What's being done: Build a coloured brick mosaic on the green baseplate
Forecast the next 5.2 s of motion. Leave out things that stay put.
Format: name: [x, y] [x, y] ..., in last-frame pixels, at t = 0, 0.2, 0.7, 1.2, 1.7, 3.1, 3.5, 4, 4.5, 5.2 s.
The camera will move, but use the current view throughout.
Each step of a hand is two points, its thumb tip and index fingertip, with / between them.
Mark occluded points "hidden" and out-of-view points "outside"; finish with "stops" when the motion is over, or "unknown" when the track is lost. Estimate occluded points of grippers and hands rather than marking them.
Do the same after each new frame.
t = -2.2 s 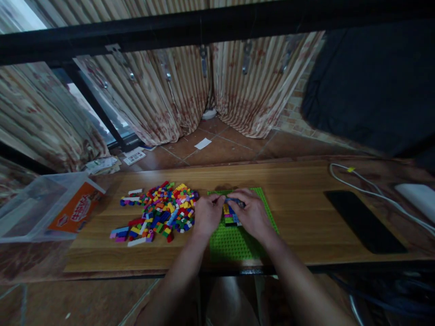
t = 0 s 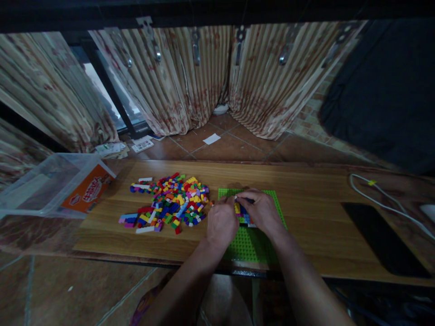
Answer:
left hand: [230, 207]/[235, 202] [230, 208]/[235, 202] [231, 206]/[236, 204] [200, 189]/[205, 183] [185, 189]/[189, 185] [213, 200]/[220, 196] [231, 207]/[234, 198] [232, 209]/[238, 204] stops
right hand: [239, 198]/[233, 198] [238, 198]/[232, 198] [239, 199]/[234, 199] [242, 193]/[238, 191] [202, 225]/[195, 226] [235, 199]/[233, 199] [244, 199]/[240, 201] [241, 199]/[235, 200] [240, 199]/[236, 201] [241, 198]/[236, 191]

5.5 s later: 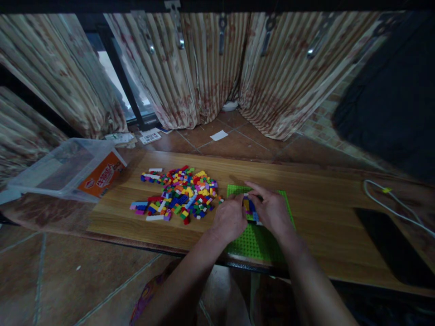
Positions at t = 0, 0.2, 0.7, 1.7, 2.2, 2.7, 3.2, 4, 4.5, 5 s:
left hand: [242, 208]/[246, 202] [242, 209]/[246, 200] [241, 208]/[245, 202] [242, 212]/[245, 201] [219, 200]/[223, 197] [221, 198]/[223, 201] [252, 199]/[249, 196] [241, 199]/[244, 195] [241, 202]/[246, 197] [237, 205]/[243, 200]
right hand: [250, 194]/[244, 183] [250, 194]/[242, 183] [255, 192]/[252, 184] [247, 191]/[243, 197] [256, 187]/[250, 190] [261, 187]/[254, 189] [253, 199]/[246, 195] [254, 197]/[250, 196] [253, 198]/[246, 198] [252, 197]/[247, 199]

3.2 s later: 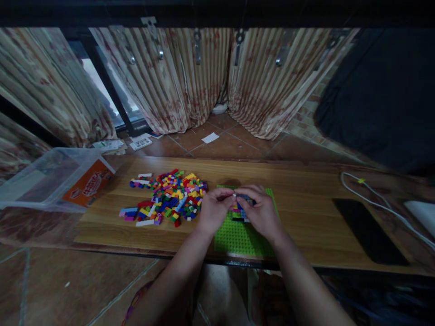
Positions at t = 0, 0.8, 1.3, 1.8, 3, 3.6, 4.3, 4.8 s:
left hand: [238, 198]/[236, 195] [229, 198]/[232, 194] [229, 201]/[235, 196] [226, 205]/[232, 199] [231, 199]/[233, 199] [229, 201]/[234, 189] stops

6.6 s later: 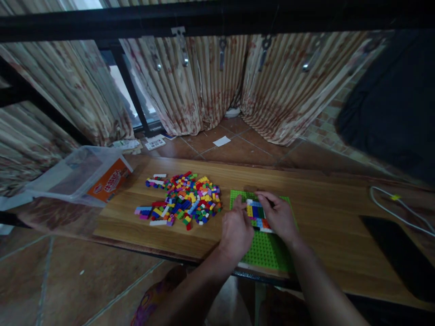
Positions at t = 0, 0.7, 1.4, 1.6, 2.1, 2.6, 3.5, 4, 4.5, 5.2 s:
left hand: [245, 211]/[247, 197] [190, 184]/[187, 178] [202, 186]/[199, 180] [206, 187]/[203, 180] [241, 208]/[241, 192] [247, 210]/[245, 192] [245, 211]/[246, 194] [244, 211]/[248, 195] [245, 210]/[247, 194] [247, 215]/[247, 197]
right hand: [260, 196]/[254, 195] [202, 227]/[197, 227] [202, 223]/[198, 225] [209, 218]/[206, 219] [260, 201]/[253, 201] [254, 202]/[249, 200] [253, 201]/[249, 203] [251, 201]/[249, 205] [261, 197]/[258, 197] [251, 201]/[250, 202]

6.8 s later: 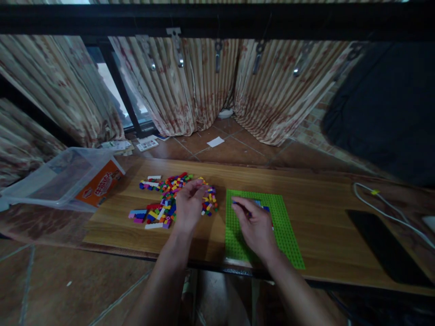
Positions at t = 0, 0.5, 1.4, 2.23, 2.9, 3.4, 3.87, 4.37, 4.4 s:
small yellow brick: hidden hidden hidden hidden hidden hidden [220, 198] [234, 205] [234, 205]
small dark blue brick: [233, 203] [258, 198] [249, 203] hidden hidden hidden hidden hidden hidden
left hand: [207, 187]/[204, 182] [235, 204]/[238, 195] [240, 211]/[255, 197] [244, 220]/[252, 203] [204, 208]/[209, 204] [208, 208]/[209, 204] [221, 199]/[221, 202] [236, 207]/[236, 205] [236, 208]/[236, 205]
right hand: [236, 206]/[229, 200] [258, 201]/[254, 196] [248, 203]/[246, 198] [250, 204]/[247, 198] [252, 201]/[251, 197] [250, 201]/[248, 199] [248, 203]/[246, 197] [233, 212]/[234, 201] [233, 212]/[234, 201]

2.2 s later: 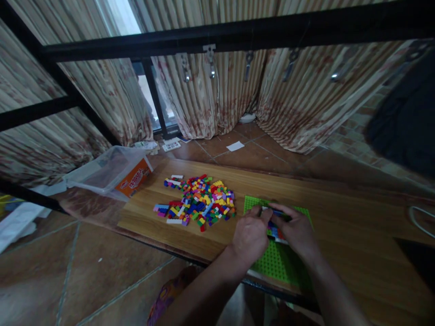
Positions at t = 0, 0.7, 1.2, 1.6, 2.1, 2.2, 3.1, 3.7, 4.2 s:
small yellow brick: hidden hidden hidden [238, 203] [254, 211] [254, 211] [255, 215] hidden hidden
small blue brick: hidden hidden hidden hidden hidden hidden [252, 219] [246, 211] [241, 204]
left hand: [262, 228]/[273, 212] [221, 210]/[226, 208] [225, 212]/[226, 207] [240, 204]/[239, 207] [256, 214]/[256, 212] [256, 215]/[256, 212] [258, 210]/[256, 218] [249, 202]/[244, 213] [242, 201]/[239, 205]
right hand: [270, 213]/[267, 206] [273, 210]/[272, 206] [271, 210]/[268, 208] [269, 211]/[267, 205] [252, 218]/[254, 207] [252, 218]/[254, 208] [256, 217]/[254, 212] [253, 214]/[251, 211] [240, 219]/[235, 215]

